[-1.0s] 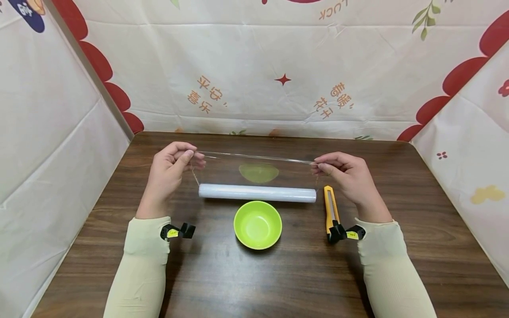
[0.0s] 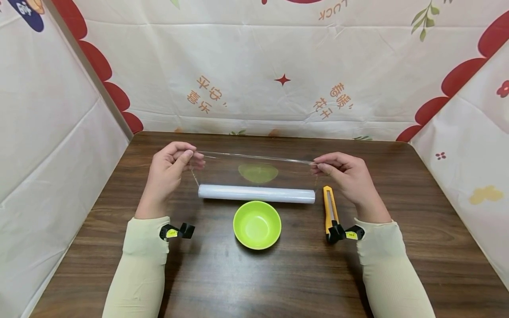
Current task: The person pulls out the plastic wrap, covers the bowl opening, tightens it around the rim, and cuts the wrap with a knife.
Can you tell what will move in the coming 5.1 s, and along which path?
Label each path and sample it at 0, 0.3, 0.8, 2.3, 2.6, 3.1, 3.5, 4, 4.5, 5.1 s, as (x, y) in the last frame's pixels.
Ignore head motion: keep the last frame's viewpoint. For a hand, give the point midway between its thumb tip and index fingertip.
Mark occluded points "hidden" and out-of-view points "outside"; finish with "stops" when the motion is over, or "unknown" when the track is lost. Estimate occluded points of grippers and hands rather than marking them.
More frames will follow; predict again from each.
left hand: (202, 151) (202, 151) (202, 151) (203, 150) (203, 150) (203, 150) (202, 150) (202, 149) (202, 145) (201, 138)

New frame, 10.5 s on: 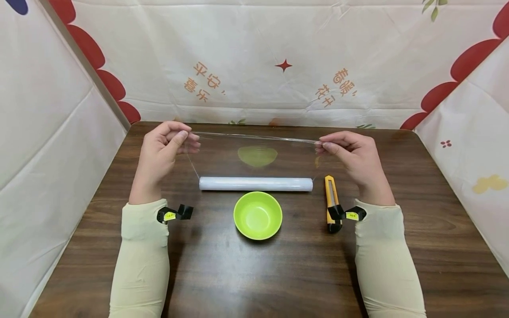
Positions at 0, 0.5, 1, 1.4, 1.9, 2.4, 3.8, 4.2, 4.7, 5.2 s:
left hand: (197, 133) (193, 155) (191, 216) (202, 244) (217, 229) (240, 213) (246, 207) (247, 209) (246, 215) (243, 217)
right hand: (331, 144) (334, 165) (330, 222) (318, 245) (302, 235) (286, 216) (287, 201) (286, 206) (283, 210) (281, 219)

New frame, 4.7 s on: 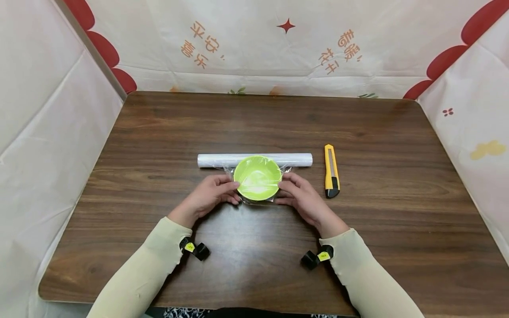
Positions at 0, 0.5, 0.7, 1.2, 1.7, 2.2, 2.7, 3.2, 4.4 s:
roll of clear plastic wrap: (255, 158) (255, 160) (255, 160) (255, 160) (255, 160) (255, 160) (256, 159) (269, 160) (285, 169)
lime green bowl: (258, 178) (255, 182) (256, 183) (255, 183) (256, 183) (255, 183) (254, 184) (249, 178) (248, 165)
left hand: (247, 186) (245, 187) (245, 189) (240, 187) (244, 197) (250, 198) (243, 194) (236, 178) (241, 152)
right hand: (284, 181) (282, 189) (283, 191) (296, 181) (269, 151) (263, 159) (268, 160) (278, 161) (294, 161)

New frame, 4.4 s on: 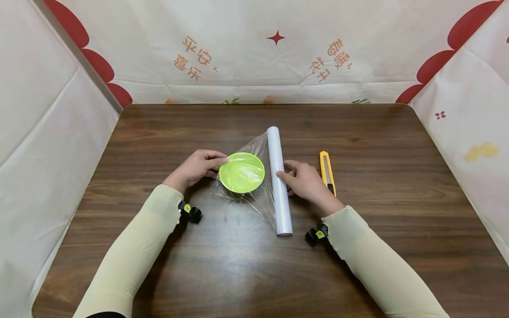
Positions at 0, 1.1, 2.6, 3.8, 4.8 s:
roll of clear plastic wrap: (278, 177) (279, 177) (283, 178) (286, 177) (291, 176)

